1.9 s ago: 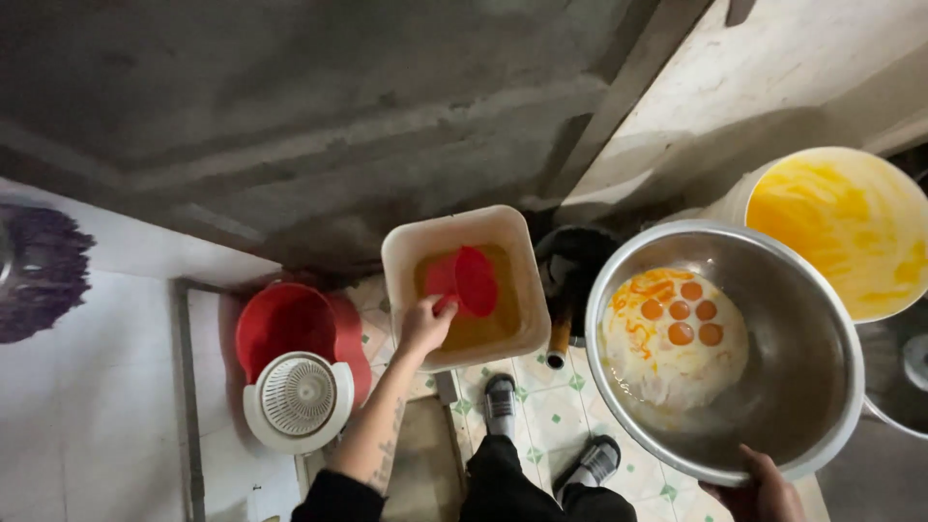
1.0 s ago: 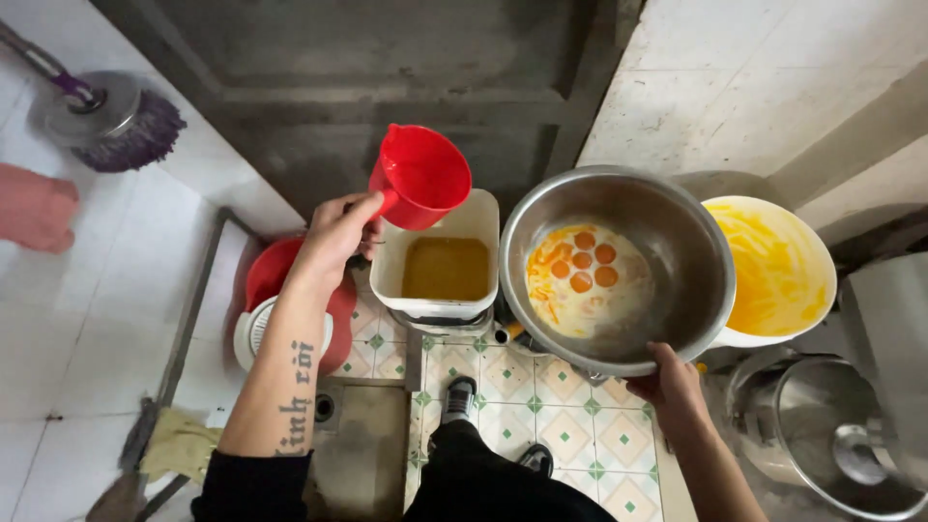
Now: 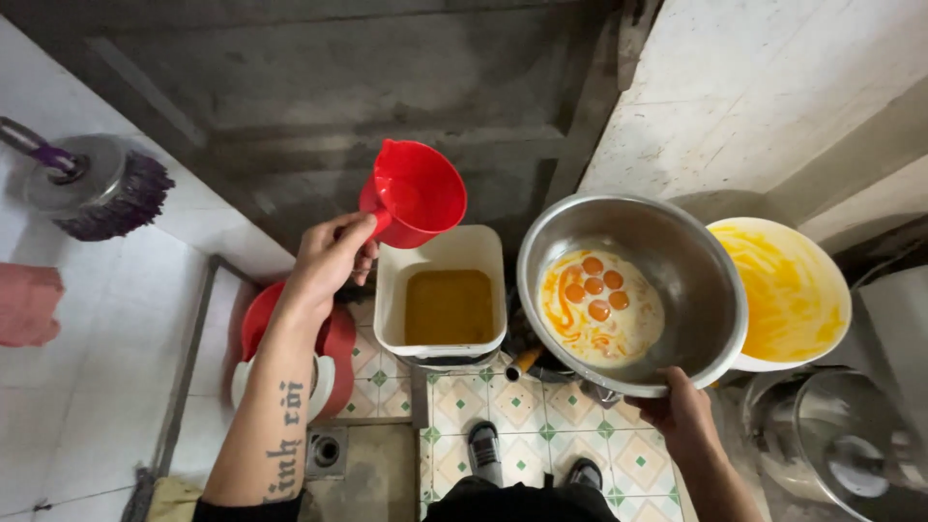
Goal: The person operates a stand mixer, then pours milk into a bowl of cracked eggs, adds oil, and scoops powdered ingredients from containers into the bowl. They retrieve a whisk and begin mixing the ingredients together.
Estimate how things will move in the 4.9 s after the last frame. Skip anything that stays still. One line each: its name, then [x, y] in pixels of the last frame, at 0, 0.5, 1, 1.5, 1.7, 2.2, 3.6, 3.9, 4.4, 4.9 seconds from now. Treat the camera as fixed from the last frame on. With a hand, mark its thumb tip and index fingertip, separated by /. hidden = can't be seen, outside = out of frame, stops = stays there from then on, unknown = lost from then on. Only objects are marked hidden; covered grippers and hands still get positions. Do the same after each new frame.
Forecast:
steel mixing bowl with eggs: [632, 294] [642, 273] [641, 276] [638, 273] [634, 277] [636, 282] [571, 302] stops
red scoop with red handle: [413, 194] [424, 207] [415, 185] [424, 215] [418, 210] [419, 187] [585, 215] [602, 212] [616, 210] [616, 208]
left hand: [373, 218]/[377, 238] [390, 234]/[392, 237] [370, 225]/[373, 222] [375, 257]/[384, 260] [372, 258]/[383, 259] [352, 244]/[370, 266] [541, 272]/[534, 234] [551, 271]/[545, 232] [572, 272]/[561, 230] [567, 269]/[560, 227]
right hand: [662, 378]/[650, 378] [673, 346]/[675, 361] [675, 349]/[676, 360] [673, 349]/[674, 362] [669, 350]/[670, 364] [668, 349]/[672, 362] [618, 358]/[626, 366] stops

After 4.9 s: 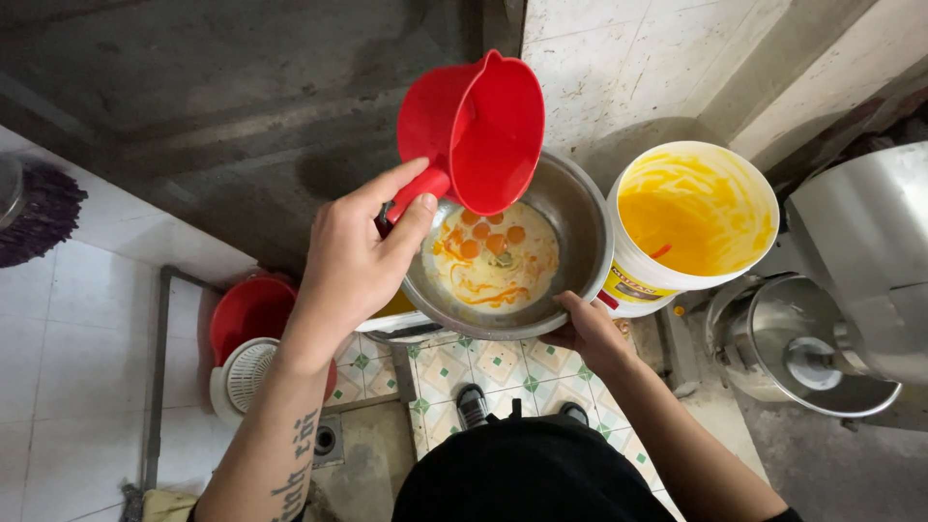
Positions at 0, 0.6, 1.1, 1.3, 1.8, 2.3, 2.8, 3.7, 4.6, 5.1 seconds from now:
steel mixing bowl with eggs: [506, 246] [522, 238] [664, 270] [723, 318] [867, 511] outside outside outside outside outside
red scoop with red handle: [473, 135] [445, 134] [388, 255] [421, 280] [432, 279] hidden hidden hidden hidden hidden
left hand: [432, 203]/[427, 164] [341, 185]/[372, 197] [370, 270]/[368, 265] [407, 286]/[405, 286] [433, 292]/[426, 272] [720, 404]/[722, 390] outside outside outside outside
right hand: [553, 294]/[566, 300] [566, 300]/[572, 308] [674, 363]/[655, 360] [705, 422]/[696, 420] outside outside outside outside outside outside

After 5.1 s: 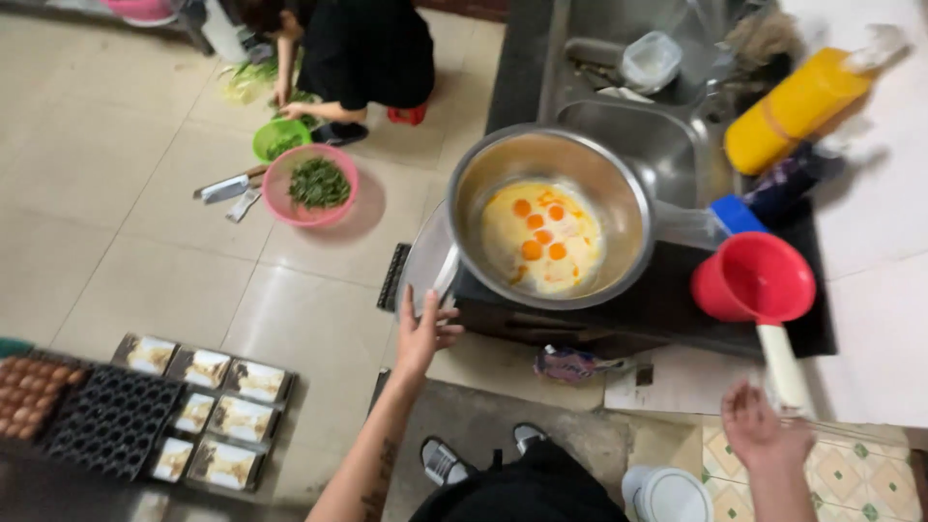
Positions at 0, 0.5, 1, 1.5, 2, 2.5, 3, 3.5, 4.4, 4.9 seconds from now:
yellow powder can: hidden hidden hidden hidden hidden outside outside outside [388, 135] [378, 180]
purple plastic lid: hidden hidden hidden hidden hidden hidden outside outside [388, 116] [425, 137]
left hand: [431, 295]/[409, 287] [354, 281]/[336, 249] [274, 33]/[296, 35] outside outside outside outside outside [399, 69]/[408, 65] [399, 109]/[399, 113]
right hand: [797, 415]/[757, 386] [344, 250]/[330, 261] [269, 62]/[282, 47] outside outside outside outside outside [422, 163]/[426, 145] [420, 206]/[415, 190]

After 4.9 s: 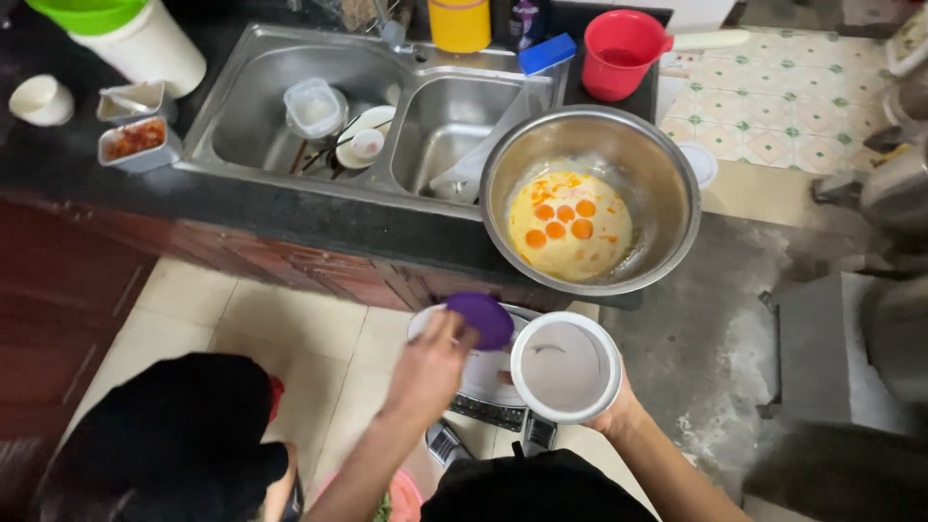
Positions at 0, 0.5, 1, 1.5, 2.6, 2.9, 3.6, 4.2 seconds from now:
yellow powder can: [567, 368] [555, 360] [540, 345] [528, 351] [605, 350] [591, 352] [591, 334] [593, 347]
purple plastic lid: [478, 320] [515, 303] [515, 303] hidden hidden hidden hidden hidden
small metal spoon: [545, 348] [548, 346] [523, 336] [489, 321] [580, 306] [573, 319] [564, 304] [532, 187]
left hand: [462, 345]/[470, 345] [534, 350]/[533, 334] [489, 320]/[505, 316] [456, 315]/[468, 307] [561, 305]/[577, 304] [561, 317]/[567, 323] [524, 290]/[536, 283] [510, 198]/[523, 186]
right hand: [585, 322]/[554, 331] [578, 318]/[548, 332] [567, 314]/[535, 332] [564, 328]/[529, 344] [640, 332]/[602, 345] [630, 330]/[591, 342] [631, 318]/[591, 329] [630, 341]/[592, 332]

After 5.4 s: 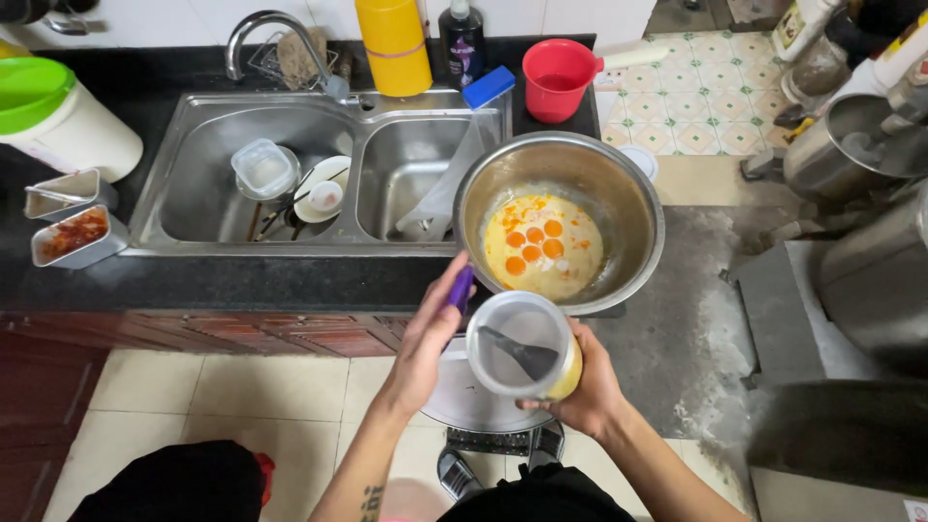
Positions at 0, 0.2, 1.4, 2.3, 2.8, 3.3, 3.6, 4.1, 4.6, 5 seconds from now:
yellow powder can: [526, 348] [540, 340] outside outside outside outside hidden hidden hidden hidden
purple plastic lid: [460, 289] [492, 321] outside outside outside outside hidden hidden hidden hidden
white plastic jar with yellow label: hidden hidden hidden hidden hidden hidden [318, 64] [428, 349] [420, 369] [434, 369]
white jar lid: hidden hidden hidden hidden hidden hidden outside [382, 360] [364, 396] [380, 389]
left hand: [455, 309]/[461, 257] [507, 345]/[508, 278] [629, 14]/outside unknown
right hand: [561, 324]/[530, 326] [563, 305]/[522, 308] [721, 104]/[705, 39] outside outside outside [526, 192]/[468, 180] [467, 310]/[446, 320] [461, 311]/[441, 336] [467, 318]/[453, 344]

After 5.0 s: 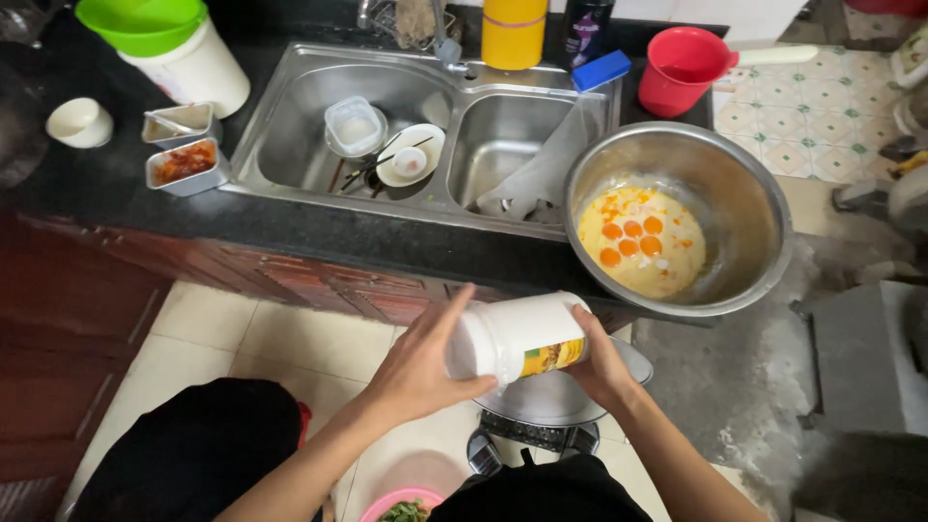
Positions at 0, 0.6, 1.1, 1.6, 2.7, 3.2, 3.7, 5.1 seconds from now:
white plastic jar with yellow label: [525, 339] [613, 411] [674, 409] [693, 416] [731, 400] [732, 373] [727, 368] [724, 353]
white jar lid: [470, 349] [537, 341] [689, 354] [689, 354] hidden hidden hidden hidden
long-handled silvery spoon: hidden [579, 423] [667, 397] hidden [736, 378] [739, 347] [724, 343] [705, 321]
left hand: [494, 385]/[475, 286] [527, 314]/[544, 294] [653, 393]/[638, 402] [662, 400]/[657, 417] [684, 356]/[678, 375] [672, 334]/[677, 351] [663, 333]/[666, 344] [645, 311]/[648, 323]
right hand: [572, 292]/[544, 318] [637, 333]/[589, 344] [735, 394]/[689, 388] [754, 393]/[706, 393] [777, 378]/[729, 377] [779, 367]/[722, 370] [785, 368]/[723, 367] [785, 357]/[719, 357]

